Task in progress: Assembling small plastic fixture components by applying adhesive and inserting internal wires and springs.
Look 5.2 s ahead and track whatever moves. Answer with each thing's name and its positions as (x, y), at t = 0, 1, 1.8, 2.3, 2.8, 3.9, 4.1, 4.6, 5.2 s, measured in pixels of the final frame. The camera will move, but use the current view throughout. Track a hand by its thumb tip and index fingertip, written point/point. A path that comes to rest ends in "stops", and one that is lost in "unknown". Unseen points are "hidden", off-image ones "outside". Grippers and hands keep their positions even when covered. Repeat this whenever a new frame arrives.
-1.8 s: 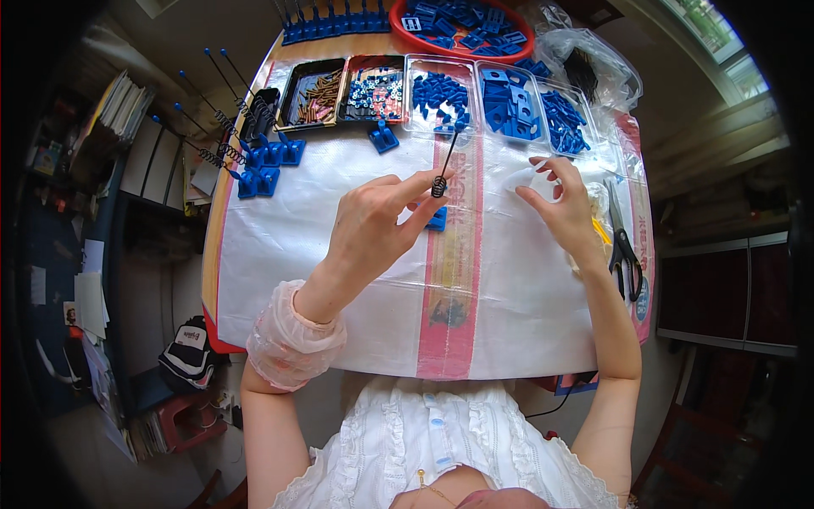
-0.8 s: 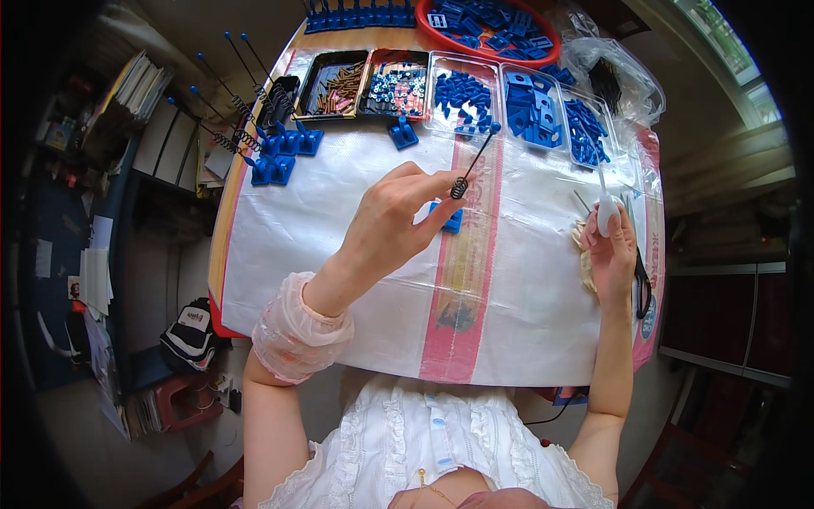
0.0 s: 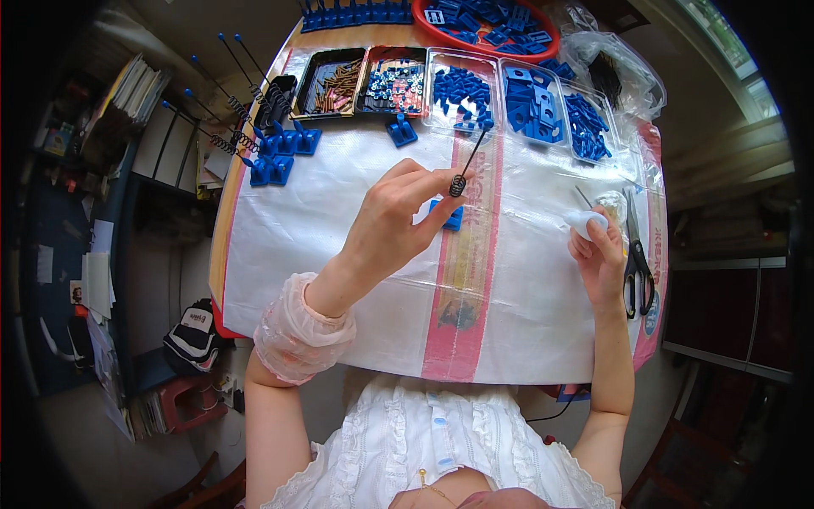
small white glue bottle with thin nozzle: (585, 223) (552, 206) stops
right hand: (591, 220)/(591, 219) (558, 199)/(557, 202) (552, 198)/(555, 203) (550, 198)/(555, 203) (551, 197)/(555, 202) (553, 196)/(556, 201) (555, 198)/(559, 202) (552, 200)/(556, 207) (552, 204)/(558, 208)

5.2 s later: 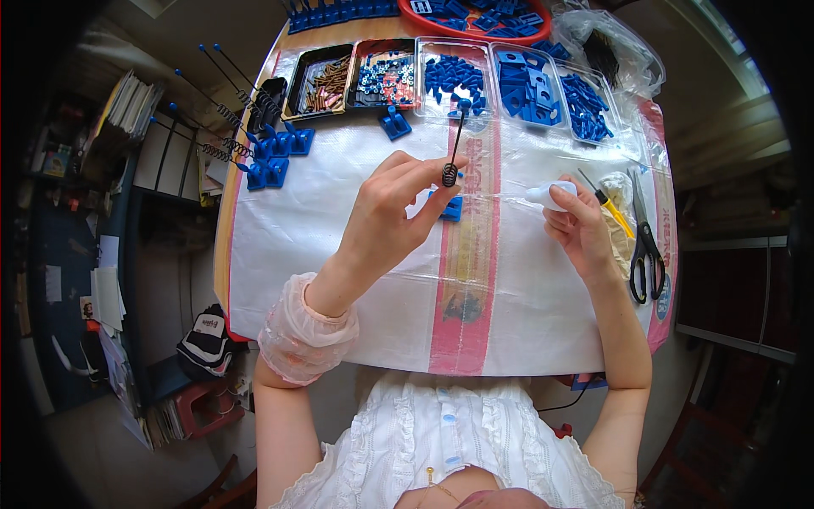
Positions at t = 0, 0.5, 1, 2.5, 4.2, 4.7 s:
small white glue bottle with thin nozzle: (552, 195) (549, 194) (554, 197) (553, 197) (617, 238) (538, 297)
right hand: (554, 188)/(560, 193) (550, 188)/(557, 192) (554, 189)/(562, 196) (554, 190)/(561, 194) (625, 242)/(618, 232) (531, 304)/(544, 297)

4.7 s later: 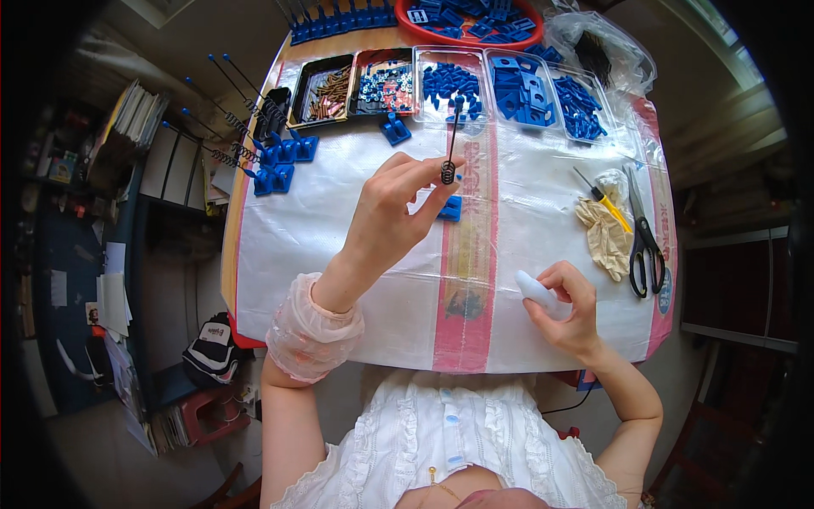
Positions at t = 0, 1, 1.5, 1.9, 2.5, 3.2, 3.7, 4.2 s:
small white glue bottle with thin nozzle: (538, 293) (515, 280) (514, 278) (520, 281) (587, 196) (552, 167) (534, 167) (533, 167)
right hand: (532, 300)/(544, 293) (505, 288)/(523, 284) (505, 287)/(523, 282) (513, 291)/(529, 285) (597, 188)/(582, 185) (552, 153)/(540, 156) (537, 153)/(524, 160) (536, 153)/(521, 160)

